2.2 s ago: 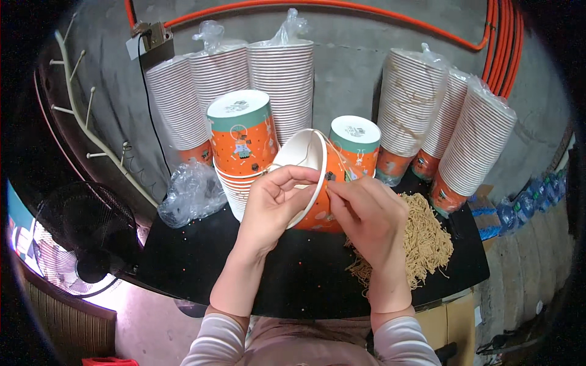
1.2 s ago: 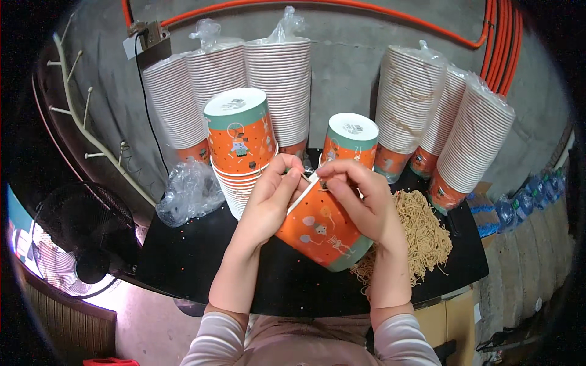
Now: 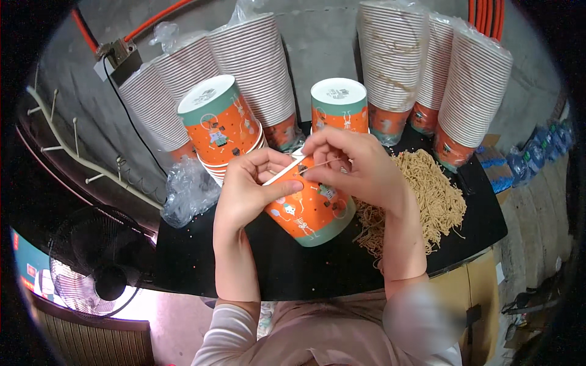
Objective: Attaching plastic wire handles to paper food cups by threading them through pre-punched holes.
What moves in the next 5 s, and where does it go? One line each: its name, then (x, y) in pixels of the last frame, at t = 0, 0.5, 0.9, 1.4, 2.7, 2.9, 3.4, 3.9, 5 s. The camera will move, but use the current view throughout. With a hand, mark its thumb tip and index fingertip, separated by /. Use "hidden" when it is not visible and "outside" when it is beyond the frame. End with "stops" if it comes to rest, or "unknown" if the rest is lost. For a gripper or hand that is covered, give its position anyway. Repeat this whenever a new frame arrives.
orange and teal paper cup: (309, 201) (308, 205) (300, 216) (301, 196) (306, 212) (300, 216) (302, 211) (305, 218) (314, 232)
tan twine handle: (318, 165) (297, 170) (294, 176) (292, 175) (304, 170) (304, 170) (301, 163) (291, 160) (298, 183)
left hand: (300, 186)/(294, 167) (278, 148)/(277, 157) (273, 149)/(274, 151) (269, 158)/(267, 150) (305, 181)/(297, 158) (301, 178)/(295, 159) (290, 169)/(289, 160) (275, 172)/(278, 163) (287, 198)/(293, 187)
right hand: (312, 169)/(313, 158) (314, 177)/(317, 169) (314, 184)/(317, 178) (310, 181)/(312, 170) (306, 165)/(307, 159) (312, 167)/(315, 158) (324, 167)/(321, 155) (314, 163)/(294, 146) (306, 171)/(306, 165)

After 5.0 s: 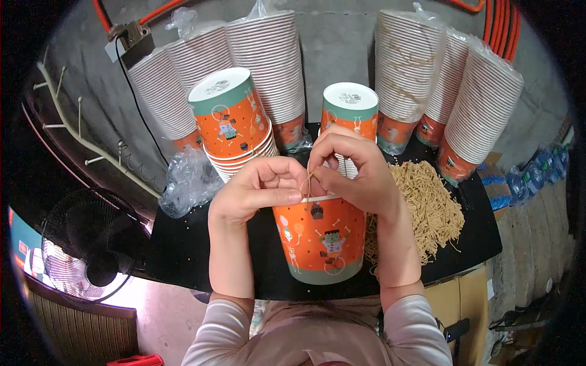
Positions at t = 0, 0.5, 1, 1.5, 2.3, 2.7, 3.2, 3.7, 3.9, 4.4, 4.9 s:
orange and teal paper cup: (320, 234) (305, 236) (304, 225) (304, 225) (293, 233) (284, 244) (316, 240) (309, 242) stops
tan twine handle: (309, 184) (299, 187) (300, 180) (298, 178) (280, 192) (296, 205) (301, 206) (306, 210) (300, 240) (300, 211) (301, 219)
left hand: (297, 198)/(303, 187) (295, 189)/(298, 179) (302, 180)/(299, 161) (289, 175)/(289, 169) (271, 183)/(275, 181) (288, 193)/(288, 192) (294, 201)/(292, 201) (296, 200)/(299, 205) (294, 202)/(298, 205) (291, 207)/(297, 213) (292, 212)/(299, 217)
right hand: (317, 173)/(318, 167) (307, 179)/(307, 173) (304, 176)/(308, 170) (305, 170)/(306, 162) (287, 186)/(294, 178) (292, 194)/(296, 183) (304, 199)/(304, 191) (311, 209)/(319, 203) (311, 209)/(318, 203) (299, 221)/(310, 213) (308, 223)/(309, 217)

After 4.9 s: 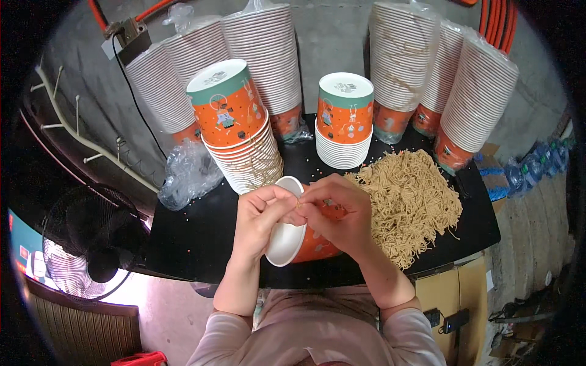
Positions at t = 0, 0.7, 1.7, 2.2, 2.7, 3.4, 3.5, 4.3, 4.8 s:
orange and teal paper cup: (305, 225) (304, 223) (297, 236) (293, 239) (294, 237) stops
tan twine handle: (299, 204) (299, 202) (283, 238) (282, 242) (281, 238) (282, 238) (280, 236) stops
left hand: (290, 197)/(297, 202) (291, 199)/(297, 203) (292, 213)/(296, 210) (288, 220)/(290, 215) (286, 213)/(289, 209) (283, 198)/(288, 198) (283, 199)/(287, 197) (289, 204)/(289, 204) (289, 200)/(291, 202)
right hand: (306, 207)/(306, 202) (300, 208)/(308, 199) (303, 216)/(307, 208) (304, 221)/(299, 213) (301, 216)/(299, 210) (303, 210)/(303, 204) (304, 210)/(303, 204) (297, 217)/(302, 203) (304, 211)/(303, 203)

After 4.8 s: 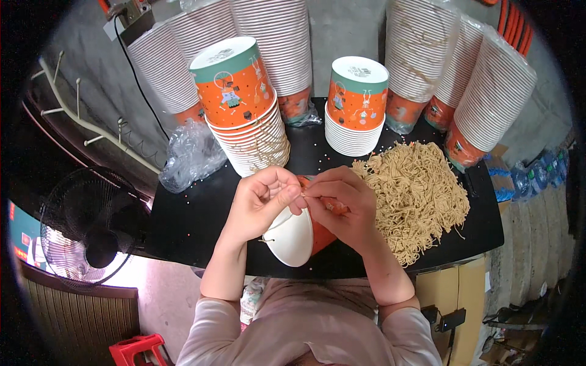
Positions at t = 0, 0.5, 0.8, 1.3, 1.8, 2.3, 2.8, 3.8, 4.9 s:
orange and teal paper cup: (301, 224) (301, 222) (301, 223) (302, 224) (303, 220) (305, 211) (305, 217) (301, 218) (283, 161)
tan twine handle: (284, 221) (283, 219) (283, 221) (285, 220) (298, 191) (302, 186) (303, 172) (281, 177) (299, 207)
left hand: (296, 188)/(298, 190) (292, 189)/(296, 187) (294, 188)/(295, 188) (291, 178)/(293, 179) (290, 178)/(293, 181) (293, 175)/(295, 170) (292, 182)/(293, 178) (274, 158)/(271, 146) (312, 313)/(300, 308)
right hand: (311, 200)/(311, 191) (311, 195)/(313, 188) (308, 196)/(314, 188) (307, 196)/(311, 187) (308, 195)/(312, 188) (310, 192)/(312, 186) (314, 185)/(314, 174) (305, 197)/(311, 190) (364, 146)/(316, 143)

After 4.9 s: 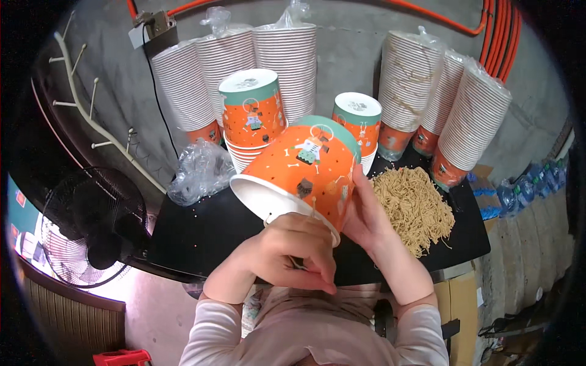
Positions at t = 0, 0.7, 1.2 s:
orange and teal paper cup: (300, 176) (249, 91) (246, 107)
tan twine handle: (309, 216) (265, 136) (271, 150)
left hand: (333, 288)/(324, 281) (295, 302)/(307, 261) (246, 303)/(255, 278)
right hand: (364, 164)/(325, 164) (254, 82)/(271, 49) (460, 176)/(461, 175)

